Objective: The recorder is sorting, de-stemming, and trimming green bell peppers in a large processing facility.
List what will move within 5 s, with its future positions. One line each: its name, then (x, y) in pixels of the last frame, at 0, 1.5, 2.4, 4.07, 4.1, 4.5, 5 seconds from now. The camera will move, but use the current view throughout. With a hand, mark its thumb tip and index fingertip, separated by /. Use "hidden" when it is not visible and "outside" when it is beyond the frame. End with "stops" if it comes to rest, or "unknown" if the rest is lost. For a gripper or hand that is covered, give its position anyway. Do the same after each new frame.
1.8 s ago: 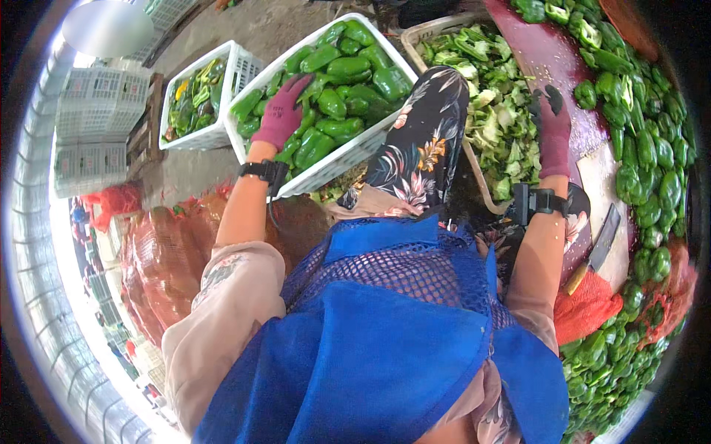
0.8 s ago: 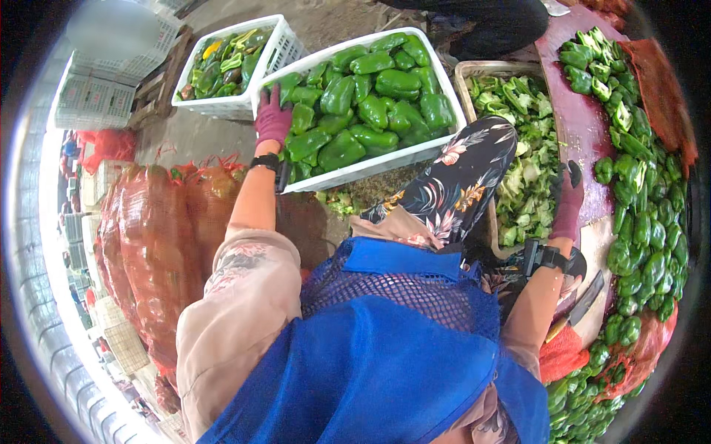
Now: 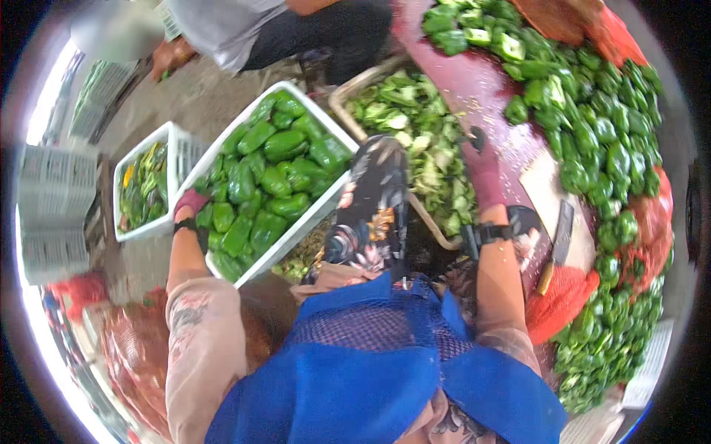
green bell pepper half: hidden (476, 103) (456, 116) (439, 147) (436, 149) (428, 149) (433, 154)
left hand: (208, 192)/(196, 188) (465, 121)/(472, 85) (463, 150)/(448, 99) (449, 114)/(452, 125) (450, 116)/(455, 126) (432, 131)/(438, 125) (426, 121)/(439, 127)
right hand: (467, 143)/(477, 130) (497, 129)/(476, 121) (458, 126)/(459, 115) (447, 144)/(463, 120) (447, 145)/(460, 122) (447, 145)/(447, 125) (478, 127)/(472, 121)

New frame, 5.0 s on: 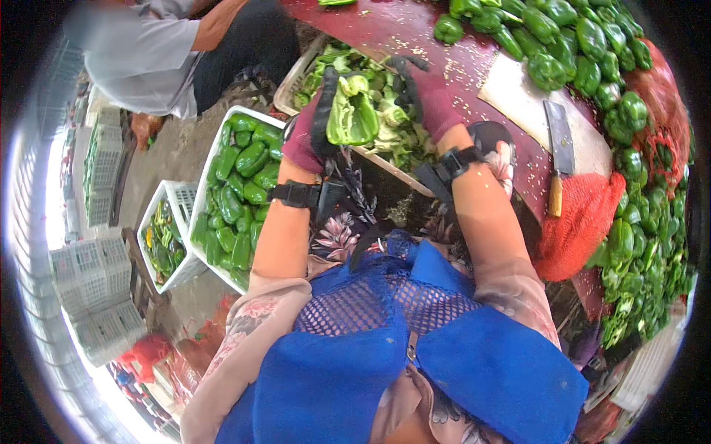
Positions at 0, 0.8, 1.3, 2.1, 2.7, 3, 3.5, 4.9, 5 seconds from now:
cleaver with wooden handle: (560, 151) (560, 151) (560, 151) (560, 151) (560, 151) (560, 151) (561, 138) (569, 82) (507, 68)
long green bell pepper piece: hidden hidden hidden hidden (272, 177) (272, 177) (272, 180) (227, 140) (257, 109)
left hand: (324, 90)/(346, 87) (242, 160)/(218, 149) (266, 210)/(246, 193) (274, 205)/(261, 203) (281, 196)/(257, 173) (265, 189)/(250, 167) (280, 190)/(259, 167) (232, 147)/(235, 130) (255, 111)/(264, 88)
right hand: (391, 66)/(390, 64) (408, 73)/(407, 63) (416, 74)/(420, 64) (408, 67)/(407, 58) (500, 43)/(500, 22) (565, 180)/(574, 175) (552, 171)/(567, 163) (539, 162)/(557, 135) (509, 153)/(517, 120)

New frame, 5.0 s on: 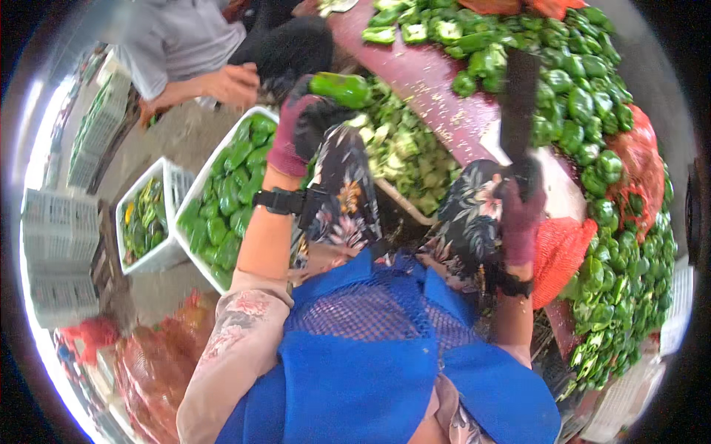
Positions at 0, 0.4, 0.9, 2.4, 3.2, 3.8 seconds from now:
cleaver with wooden handle: (518, 114) (492, 115) (513, 141) (507, 135) (536, 147) (536, 165)
long green bell pepper piece: (340, 89) (470, 94) (485, 141) (489, 149) (489, 143) (472, 128)
left hand: (314, 98)/(326, 82) (452, 85)/(460, 78) (475, 136)/(471, 120) (476, 146)/(485, 137) (480, 141)/(484, 128) (472, 146)/(465, 130)
right hand: (509, 180)/(518, 156) (492, 157)/(500, 138) (510, 169)/(510, 171) (504, 166)/(507, 172) (528, 171)/(524, 171) (514, 189)/(525, 187)

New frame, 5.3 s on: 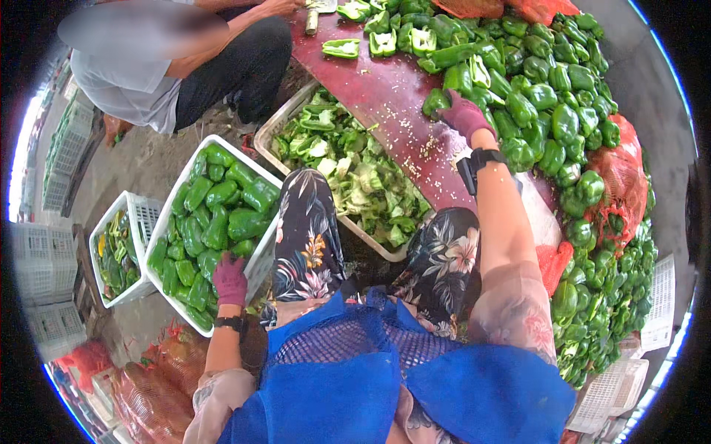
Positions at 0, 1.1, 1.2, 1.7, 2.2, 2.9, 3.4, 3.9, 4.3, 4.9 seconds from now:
green bell pepper half: (435, 103) (359, 156) (356, 160) (361, 194) (400, 173) (329, 143) (202, 244) hidden hidden hidden
left hand: (239, 271)/(242, 260) (342, 155)/(339, 138) (337, 154)/(337, 141) (357, 167)/(365, 159) (395, 174)/(375, 135) (342, 167)/(325, 125) (217, 251)/(196, 231) (261, 277)/(248, 251) (254, 269)/(234, 240) (234, 220)/(212, 195)
right hand: (438, 112)/(448, 91) (366, 171)/(371, 144) (359, 180)/(369, 144) (369, 165)/(375, 149) (382, 171)/(368, 165) (397, 147)/(393, 145) (393, 140)/(388, 138) (438, 131)/(435, 119) (481, 122)/(500, 103) (470, 103)/(470, 91)

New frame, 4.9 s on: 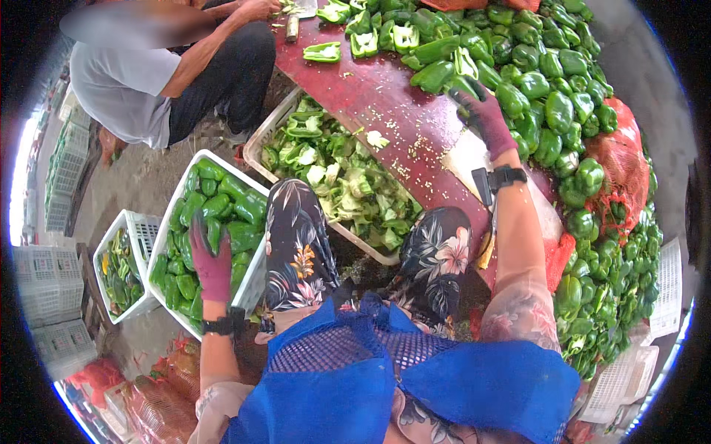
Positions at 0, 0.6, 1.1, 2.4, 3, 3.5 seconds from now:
green bell pepper half: (461, 90) (337, 163) (330, 179) (318, 182) (332, 183) (315, 156)
left hand: (225, 236)/(201, 213) (308, 145)/(338, 142) (313, 169)/(327, 158) (298, 167)/(318, 157) (332, 182)/(343, 167) (327, 181)/(324, 144)
right hand: (454, 98)/(454, 85) (355, 165)/(368, 139) (341, 194)/(346, 156) (373, 148)/(361, 158) (338, 191)/(344, 179) (356, 183)/(367, 162)

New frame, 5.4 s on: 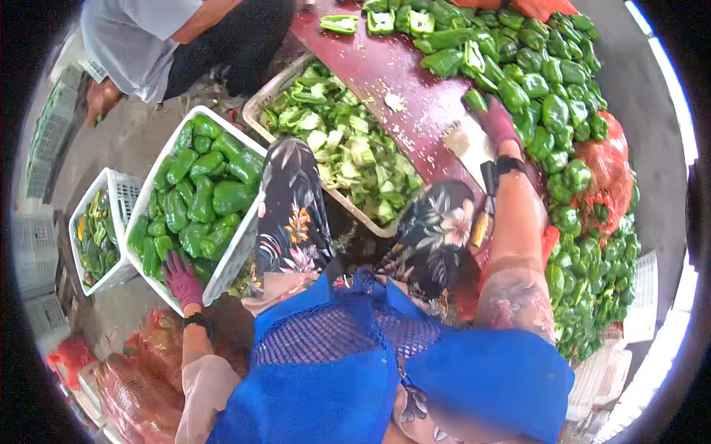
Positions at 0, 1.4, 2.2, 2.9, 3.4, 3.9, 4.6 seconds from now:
narrow green bell pepper half: (475, 102) (352, 170) (344, 151) (140, 213) (143, 215) (149, 250) (147, 213)
left hand: (188, 264)/(173, 251) (347, 142)/(352, 137) (345, 157)/(365, 125) (152, 214)/(134, 203) (159, 210)/(138, 211) (156, 249)/(149, 235) (161, 208)/(151, 207)
right hand: (470, 104)/(483, 97) (365, 146)/(370, 129) (387, 134)/(385, 119) (406, 134)/(407, 121) (389, 137)/(390, 130) (389, 131)/(390, 123) (390, 132)/(391, 125)

